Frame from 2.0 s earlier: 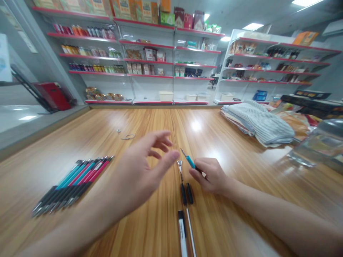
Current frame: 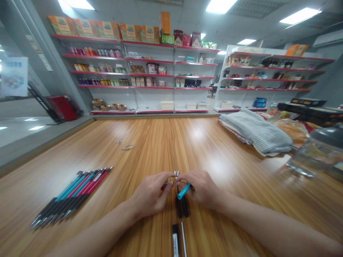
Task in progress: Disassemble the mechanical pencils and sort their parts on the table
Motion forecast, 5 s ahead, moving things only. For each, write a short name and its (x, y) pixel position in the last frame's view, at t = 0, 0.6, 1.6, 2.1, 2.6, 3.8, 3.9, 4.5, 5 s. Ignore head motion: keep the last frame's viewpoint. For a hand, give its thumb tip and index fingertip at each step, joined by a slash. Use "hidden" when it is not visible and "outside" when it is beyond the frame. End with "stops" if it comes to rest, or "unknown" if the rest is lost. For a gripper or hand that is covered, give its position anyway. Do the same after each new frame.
teal pencil barrel with black clip: (184, 191) (188, 186) (190, 182) (189, 189) (190, 190) (191, 191) stops
thin white inner tube: (171, 183) (173, 180) (166, 171) (170, 178) (172, 183) (174, 184) (174, 184) (174, 185) (172, 191)
left hand: (170, 188)/(176, 182) (170, 182)/(174, 185) (166, 175)/(166, 177) (170, 181)/(171, 184) (171, 187)/(171, 191) (172, 189)/(176, 191) (172, 189)/(176, 191) (171, 189)/(175, 191) (170, 192)/(179, 192)
right hand: (181, 185)/(179, 181) (184, 181)/(184, 180) (184, 179)/(183, 177) (193, 187)/(184, 186) (196, 190)/(185, 187) (189, 187)/(184, 186) stops

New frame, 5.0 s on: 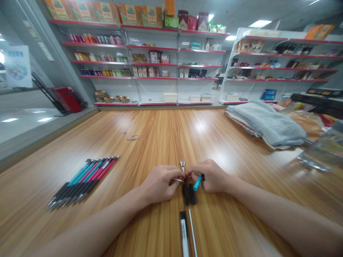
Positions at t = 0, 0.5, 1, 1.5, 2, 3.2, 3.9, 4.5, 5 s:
teal pencil barrel with black clip: (199, 182) (198, 183) (198, 183) (198, 183) (199, 183) (198, 181) (198, 181) (186, 171) (186, 168)
thin white inner tube: (179, 180) (179, 180) (179, 181) (179, 180) (180, 181) (179, 179) (177, 179) (175, 179) (172, 175)
left hand: (176, 181)/(185, 181) (176, 181)/(185, 181) (176, 181)/(185, 181) (176, 181)/(185, 180) (177, 181)/(186, 181) (176, 180)/(184, 180) (176, 178)/(184, 178) (180, 177)/(183, 173) (177, 173)/(172, 179)
right hand: (196, 177)/(190, 177) (196, 177)/(189, 177) (195, 177)/(189, 177) (195, 177)/(189, 177) (195, 177)/(188, 177) (191, 176)/(190, 176) (191, 176)/(188, 174) (193, 174)/(187, 170) (193, 170)/(189, 165)

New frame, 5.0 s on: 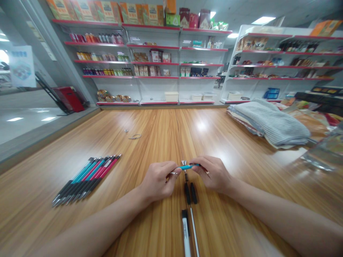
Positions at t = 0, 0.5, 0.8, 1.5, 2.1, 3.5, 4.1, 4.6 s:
teal pencil barrel with black clip: (188, 167) (185, 166) (187, 166) (186, 163) (184, 162) (178, 164) (171, 171) (172, 193)
thin white inner tube: (174, 173) (174, 171) (175, 171) (172, 168) (168, 161) (167, 155) hidden hidden
left hand: (179, 172)/(174, 178) (182, 171)/(179, 170) (183, 171)/(180, 170) (179, 165)/(178, 167) (178, 159)/(178, 162) (177, 156)/(173, 166) (173, 153)/(175, 170) (189, 173)/(182, 191)
right hand: (195, 169)/(190, 165) (194, 169)/(190, 166) (193, 170)/(189, 164) (194, 166)/(191, 162) (192, 170)/(190, 165) (190, 178)/(185, 166) (191, 177)/(186, 167) (193, 175)/(187, 173)

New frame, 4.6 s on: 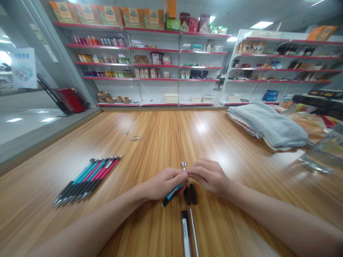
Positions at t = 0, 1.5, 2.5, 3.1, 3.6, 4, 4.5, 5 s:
teal pencil barrel with black clip: (172, 194) (170, 215) (164, 179) (157, 195) (163, 180) hidden hidden hidden
thin white inner tube: hidden (192, 151) (192, 151) (192, 152) (192, 152) (191, 153) (191, 153) (192, 161)
small white plastic insert: hidden hidden (170, 191) (174, 211) hidden hidden hidden hidden
left hand: (188, 174)/(182, 192) (151, 205)/(160, 212) (154, 168)/(160, 175) (147, 182)/(158, 187) (175, 220)/(173, 210) (176, 185)/(171, 187) (173, 174)/(170, 177) (171, 178)/(174, 181)
right hand: (193, 176)/(187, 174) (205, 148)/(205, 152) (204, 149)/(204, 153) (204, 149)/(204, 154) (204, 149)/(204, 154) (204, 149)/(203, 154) (204, 150)/(204, 154) (203, 155)/(205, 160)

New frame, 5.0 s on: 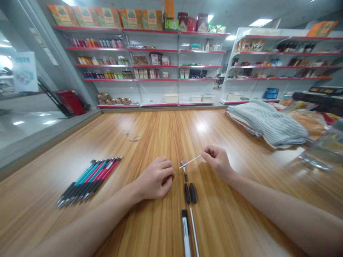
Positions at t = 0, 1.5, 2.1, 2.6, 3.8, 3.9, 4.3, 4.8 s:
left hand: (171, 178)/(174, 180) (170, 176)/(178, 178) (170, 177)/(181, 179) (170, 178)/(182, 178) stops
right hand: (202, 154)/(205, 159) (196, 159)/(195, 163) (196, 159)/(196, 163) (197, 159)/(198, 163) (201, 153)/(203, 159) stops

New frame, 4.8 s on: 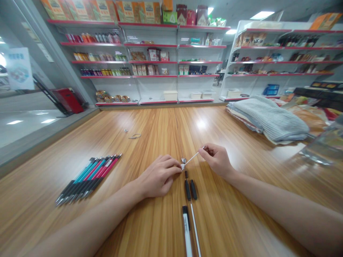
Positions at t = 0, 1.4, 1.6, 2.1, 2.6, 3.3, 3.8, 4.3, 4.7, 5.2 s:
teal pencil barrel with black clip: hidden hidden hidden hidden hidden hidden hidden (161, 159) (158, 171) hidden
thin white inner tube: (195, 156) (195, 155) (195, 156) (194, 156) (195, 156) (195, 157) (196, 169) (204, 221) (209, 245) (200, 233)
left hand: (172, 176)/(185, 174) (173, 176)/(184, 174) (173, 176)/(184, 174) (172, 177)/(184, 174) (172, 176)/(184, 174) (173, 176)/(184, 174) (178, 175)/(187, 164) (185, 195)/(192, 196) (165, 165)/(170, 160) (162, 159)/(164, 156)
right hand: (200, 151)/(202, 157) (201, 150)/(203, 156) (200, 150)/(202, 157) (200, 150)/(204, 157) (199, 151)/(203, 157) (199, 151)/(203, 158) (199, 170)/(197, 169) (198, 202)/(193, 203) outside (207, 237)/(212, 238)

